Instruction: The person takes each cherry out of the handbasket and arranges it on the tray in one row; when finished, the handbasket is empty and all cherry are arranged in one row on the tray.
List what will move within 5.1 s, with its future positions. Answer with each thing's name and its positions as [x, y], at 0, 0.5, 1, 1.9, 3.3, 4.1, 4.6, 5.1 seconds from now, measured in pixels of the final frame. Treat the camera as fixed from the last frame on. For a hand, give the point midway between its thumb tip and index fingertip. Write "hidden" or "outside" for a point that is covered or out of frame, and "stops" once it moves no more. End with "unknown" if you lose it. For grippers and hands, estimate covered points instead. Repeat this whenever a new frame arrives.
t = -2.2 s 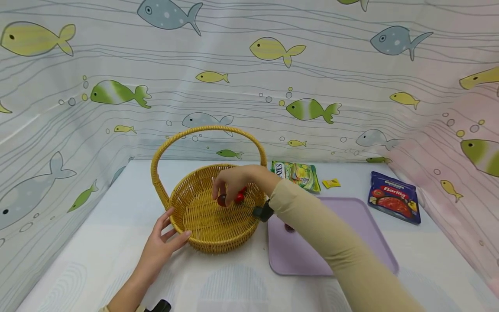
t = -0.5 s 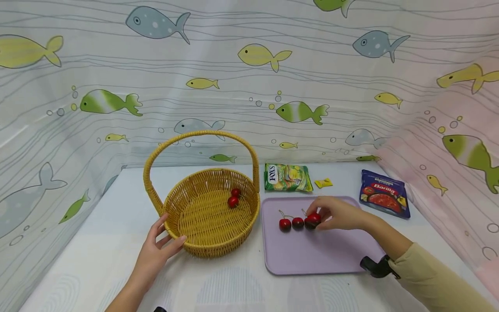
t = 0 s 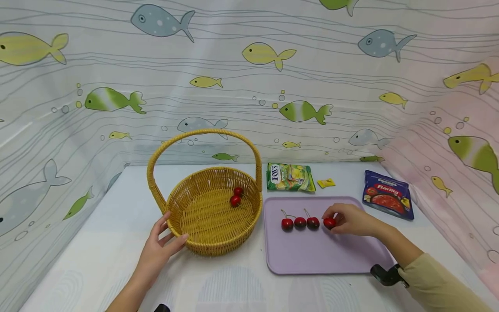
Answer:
right hand: [323, 227] [321, 227] [323, 224] [285, 205] [221, 192] [224, 191] [218, 195] [221, 190]

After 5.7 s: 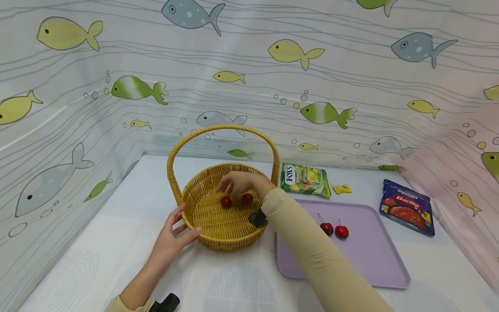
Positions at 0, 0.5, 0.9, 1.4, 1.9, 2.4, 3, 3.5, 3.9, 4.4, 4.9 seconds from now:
red cherry: [226, 202] [227, 205] [224, 198] [237, 195] [272, 205] [320, 214] [354, 227] [360, 232] stops
right hand: [220, 197] [223, 207] [220, 201] [230, 201] [262, 213] [309, 220] [344, 230] [352, 235] [349, 237] [350, 236] [333, 213]

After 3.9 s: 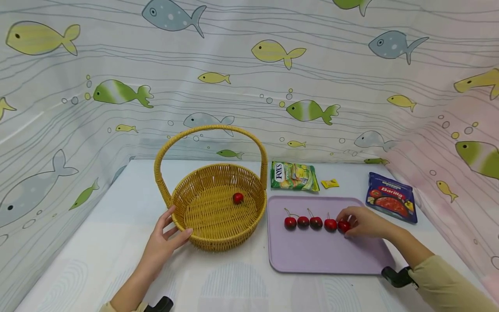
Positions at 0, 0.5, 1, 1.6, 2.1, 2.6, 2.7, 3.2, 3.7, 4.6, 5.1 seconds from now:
red cherry: [238, 198] [238, 198] [238, 198] [238, 198] [238, 198] [238, 198] [238, 198] [238, 198] [233, 202] [228, 196] [260, 205]
right hand: [337, 230] [338, 229] [319, 207] [271, 198] [245, 194] [228, 190] [227, 190] [227, 195] [228, 202] [220, 206] [250, 208]

